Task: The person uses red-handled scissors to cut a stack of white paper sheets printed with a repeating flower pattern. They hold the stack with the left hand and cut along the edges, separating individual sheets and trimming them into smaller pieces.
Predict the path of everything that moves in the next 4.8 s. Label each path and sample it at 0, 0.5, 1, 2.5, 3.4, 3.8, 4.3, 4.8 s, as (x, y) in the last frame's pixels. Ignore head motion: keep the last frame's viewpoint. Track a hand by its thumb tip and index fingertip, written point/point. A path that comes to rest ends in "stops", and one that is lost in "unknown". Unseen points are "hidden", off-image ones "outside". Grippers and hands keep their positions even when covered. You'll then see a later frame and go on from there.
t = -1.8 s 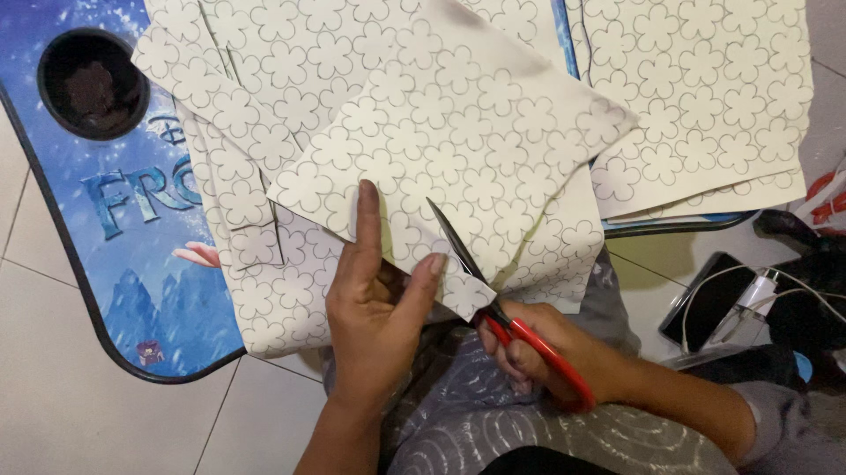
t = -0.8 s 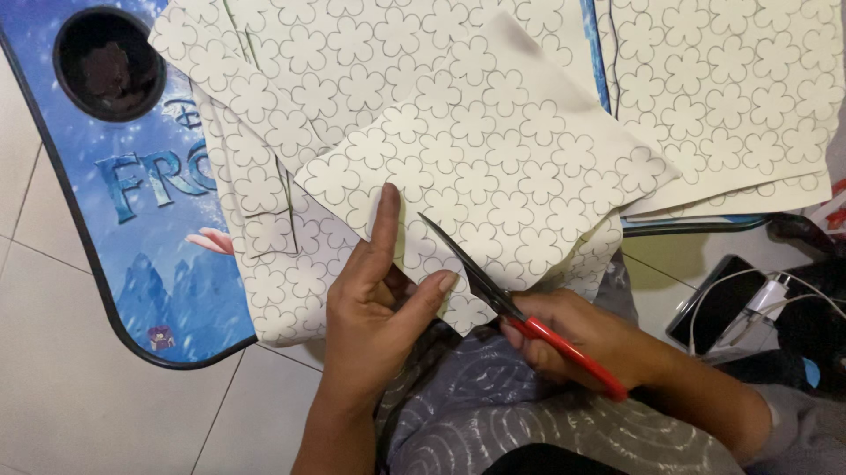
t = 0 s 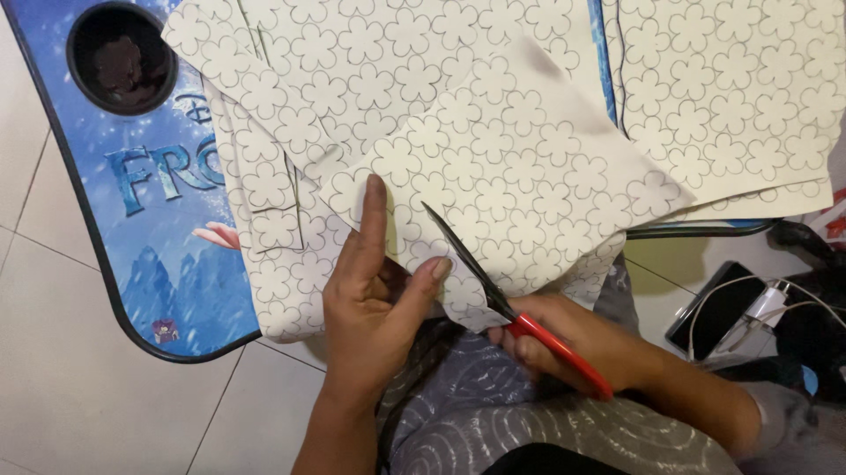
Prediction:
red-handled scissors: (509, 311) (509, 313) (509, 307) (505, 297) (503, 279) (501, 277) (487, 313) (544, 278)
flower-patterned paper sheet: (509, 182) (506, 182) (513, 186) (533, 183) (548, 177) (548, 175) (534, 175) (534, 175)
narrow flower-patterned paper strip: hidden hidden hidden (426, 267) (444, 270) (443, 267) (276, 187) (269, 101)
left hand: (443, 267)/(374, 183) (445, 267)/(372, 184) (443, 272)/(374, 181) (434, 263)/(370, 186) (462, 280)/(406, 202) (456, 278)/(404, 200) (290, 180)/(204, 108) (451, 264)/(389, 180)
right hand: (513, 343)/(501, 347) (517, 343)/(518, 355) (515, 342)/(532, 350) (513, 330)/(520, 347) (511, 315)/(502, 327) (506, 310)/(507, 334) (494, 355)/(507, 345) (563, 307)/(541, 318)

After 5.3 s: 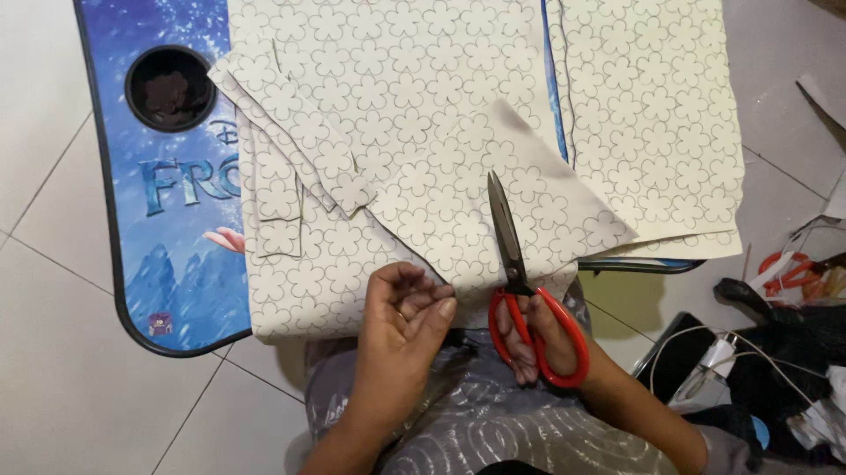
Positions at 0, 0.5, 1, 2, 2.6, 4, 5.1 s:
red-handled scissors: (520, 288) (514, 289) (561, 343) (546, 355) (537, 350) (536, 348) (531, 345)
flower-patterned paper sheet: (502, 211) (503, 198) (451, 186) (451, 199) (453, 206) (456, 204) (450, 199)
left hand: (451, 309)/(424, 272) (486, 310)/(482, 264) (433, 249)/(413, 197) (441, 270)/(427, 223) (444, 281)/(404, 209) (459, 284)/(399, 203) (458, 284)/(397, 210)
right hand: (546, 292)/(508, 331) (532, 302)/(498, 327) (573, 380)/(556, 375) (539, 388)/(537, 380) (533, 388)/(528, 373) (552, 385)/(520, 373) (547, 378)/(514, 373)

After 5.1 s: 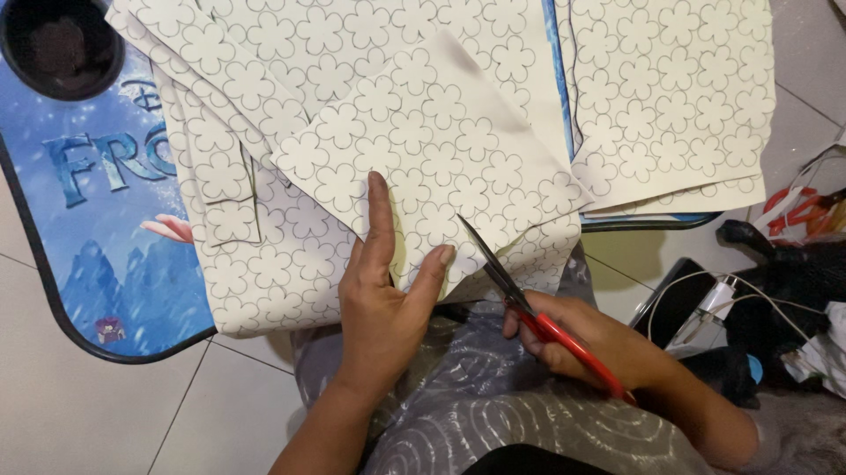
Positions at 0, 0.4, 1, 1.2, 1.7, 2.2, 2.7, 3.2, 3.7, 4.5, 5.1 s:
red-handled scissors: (529, 311) (527, 309) (526, 308) (527, 307) (525, 309) (527, 310) (527, 312) (515, 306) (501, 297) (520, 281) (517, 288)
flower-patterned paper sheet: (432, 158) (431, 156) (430, 155) (430, 154) (428, 155) (432, 158) (433, 160) (437, 171) (424, 153) (441, 139) (470, 163)
left hand: (447, 253)/(373, 176) (445, 248)/(372, 174) (448, 250)/(374, 173) (448, 254)/(374, 177) (446, 252)/(371, 176) (444, 255)/(371, 176) (443, 255)/(370, 177) (444, 260)/(395, 187) (440, 258)/(379, 192) (456, 263)/(389, 173) (448, 267)/(384, 164)
right hand: (548, 349)/(512, 338) (542, 341)/(532, 346) (548, 341)/(524, 343) (543, 347)/(515, 338) (543, 342)/(531, 347) (536, 341)/(536, 348) (537, 348)/(542, 348) (528, 335)/(506, 336) (517, 327)/(490, 334) (539, 327)/(474, 299) (534, 327)/(500, 314)

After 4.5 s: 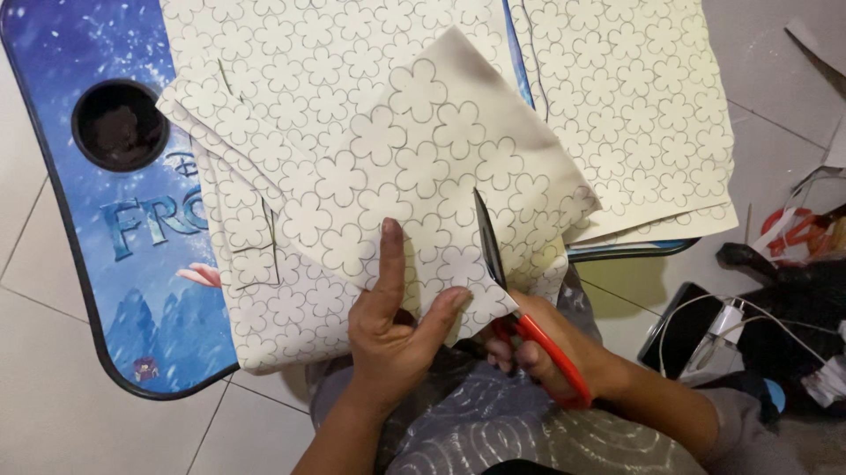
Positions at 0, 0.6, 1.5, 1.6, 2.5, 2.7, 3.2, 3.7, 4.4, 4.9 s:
red-handled scissors: (517, 310) (516, 317) (507, 320) (506, 317) (508, 316) (507, 313) (510, 303) (512, 299) (516, 297) (519, 279)
flower-patterned paper sheet: (436, 185) (464, 204) (446, 202) (450, 207) (445, 217) (448, 219) (467, 230) (471, 228) (470, 232) (526, 213)
left hand: (456, 295)/(391, 217) (449, 300)/(387, 209) (424, 262)/(363, 191) (431, 268)/(371, 197) (436, 273)/(372, 204) (435, 275)/(371, 204) (453, 287)/(413, 216) (464, 287)/(414, 212) (456, 290)/(402, 209) (475, 306)/(439, 225)
right hand: (534, 352)/(477, 330) (531, 353)/(503, 344) (520, 359)/(504, 347) (524, 356)/(477, 326) (524, 357)/(511, 348) (522, 357)/(523, 344) (515, 337)/(474, 307) (519, 335)/(477, 322) (519, 328)/(511, 325) (532, 324)/(517, 288)

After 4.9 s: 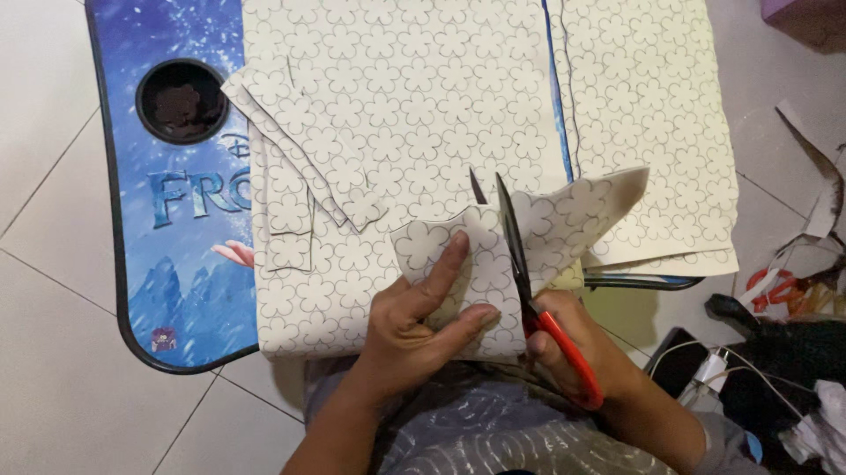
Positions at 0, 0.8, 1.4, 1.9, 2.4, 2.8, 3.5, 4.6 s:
red-handled scissors: (529, 300) (505, 281) (531, 275) (534, 267) (532, 269) (532, 271) (655, 247) (541, 375)
flower-patterned paper sheet: (549, 235) (516, 160) (516, 160) (515, 186) (519, 191) (517, 188) (535, 224) (492, 198)
wide flower-patterned paper strip: (456, 277) (435, 260) (369, 205) (376, 193) stops
left hand: (488, 318)/(464, 236) (465, 286)/(417, 202) (472, 226)/(431, 177) (496, 238)/(454, 156) (500, 232)/(434, 139) (498, 229)/(395, 146) (509, 255)/(424, 149) (440, 250)/(415, 195)
right hand: (540, 343)/(523, 309) (507, 316)/(487, 317) (537, 298)/(513, 315) (561, 269)/(521, 318) (561, 273)/(517, 321) (565, 283)/(513, 321) (567, 273)/(568, 254) (551, 431)/(528, 403)

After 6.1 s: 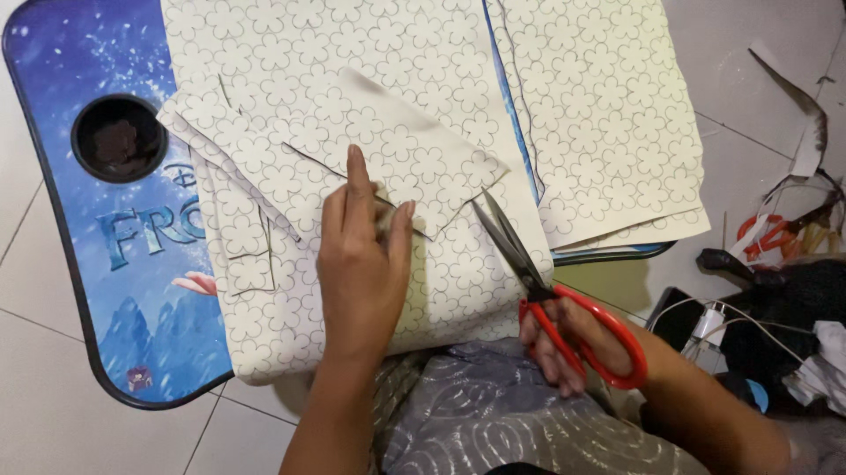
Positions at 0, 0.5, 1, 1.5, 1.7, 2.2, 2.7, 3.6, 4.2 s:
red-handled scissors: (542, 293) (548, 313) (571, 332) (534, 334) (517, 324) (514, 323) (515, 325) (515, 318) (524, 317)
flower-patterned paper sheet: (397, 156) (416, 166) (440, 193) (423, 163) (440, 174) (439, 174) (438, 174) (439, 166) (455, 180)
left hand: (407, 212)/(353, 150) (421, 244)/(384, 216) (438, 231)/(392, 199) (447, 246)/(411, 166) (468, 275)/(433, 185) (467, 276)/(426, 180) (468, 276)/(421, 181) (460, 259)/(405, 174) (480, 277)/(419, 182)
right hand: (567, 293)/(532, 340) (570, 332)/(550, 360) (580, 365)/(564, 373) (540, 369)/(505, 332) (520, 366)/(488, 322) (530, 365)/(502, 343) (524, 368)/(516, 351) (516, 356)/(510, 344) (531, 353)/(508, 341)

